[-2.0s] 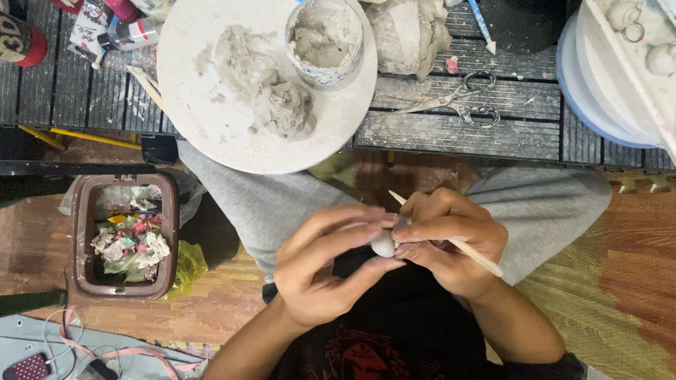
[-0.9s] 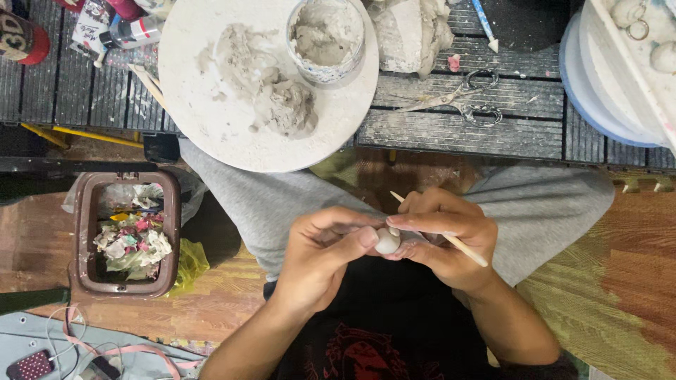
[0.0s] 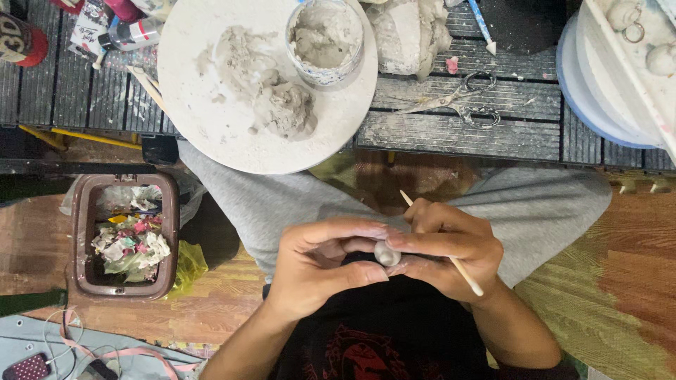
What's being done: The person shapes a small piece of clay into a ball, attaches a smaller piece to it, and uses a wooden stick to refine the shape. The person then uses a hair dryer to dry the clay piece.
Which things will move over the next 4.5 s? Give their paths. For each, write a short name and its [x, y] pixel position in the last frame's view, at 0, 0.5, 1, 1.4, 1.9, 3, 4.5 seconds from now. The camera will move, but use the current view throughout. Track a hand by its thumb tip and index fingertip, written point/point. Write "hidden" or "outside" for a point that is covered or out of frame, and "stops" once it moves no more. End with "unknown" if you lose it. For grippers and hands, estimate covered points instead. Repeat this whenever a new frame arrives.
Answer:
small gray clay ball: [387, 253] [389, 261] [383, 256] [383, 248] [398, 259] [381, 256] [387, 268]
wooden sculpting knife: [443, 245] [444, 247] [439, 253] [440, 251] [438, 254] [534, 248] [509, 260]
left hand: [375, 274]/[380, 232] [382, 277]/[382, 249] [371, 262]/[375, 242] [372, 261]/[378, 229] [383, 267]/[387, 250] [385, 276]/[385, 238] [383, 289]/[391, 246]
right hand: [393, 276]/[398, 240] [397, 282]/[404, 237] [379, 270]/[390, 245] [382, 264]/[393, 242] [394, 279]/[400, 240] [602, 242]/[531, 244] [556, 259]/[501, 263]

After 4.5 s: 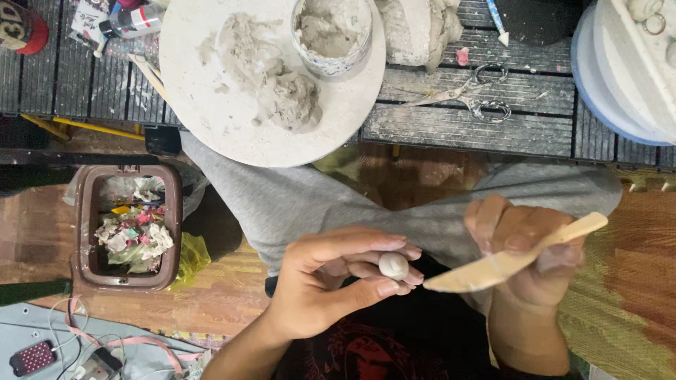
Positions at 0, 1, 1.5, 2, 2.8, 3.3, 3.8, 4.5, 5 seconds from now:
small gray clay ball: [393, 265] [389, 259] [388, 261] [393, 262] [392, 262] [386, 259] [388, 258] [389, 257] [376, 243]
wooden sculpting knife: [518, 259] [505, 246] [495, 254] [524, 264] [513, 258] [499, 255] [507, 256] [500, 248] [496, 230]
left hand: [388, 286]/[397, 243] [383, 279]/[389, 236] [384, 279]/[390, 244] [379, 276]/[394, 240] [376, 267]/[397, 242] [382, 277]/[396, 241] [381, 273]/[400, 238] [376, 263]/[396, 237] [366, 241]/[383, 226]
right hand: [567, 258]/[510, 261] [547, 263]/[496, 258] [513, 260]/[488, 251] [542, 273]/[521, 259] [534, 259]/[505, 246] [513, 257]/[496, 243] [528, 256]/[506, 244] [522, 253]/[497, 243] [521, 232]/[492, 232]

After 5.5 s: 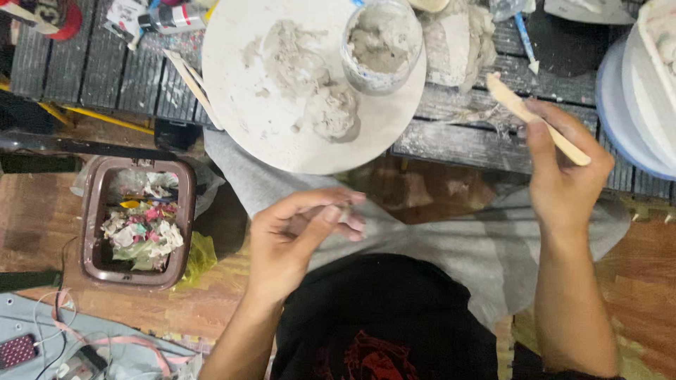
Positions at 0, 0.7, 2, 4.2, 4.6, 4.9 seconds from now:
small gray clay ball: [344, 214] [351, 221] [349, 186] [307, 178] [351, 153] [372, 147]
wooden sculpting knife: [538, 120] [505, 94] stops
red and silver hair dryer: hidden hidden hidden hidden [40, 152] [13, 128]
left hand: [334, 213]/[346, 200] [344, 223]/[354, 206] [338, 203]/[324, 138] unknown
right hand: [533, 126]/[535, 109] [484, 133]/[484, 127] [336, 209]/[325, 163] [300, 191]/[292, 151] [340, 174]/[344, 140] [362, 165]/[372, 132]

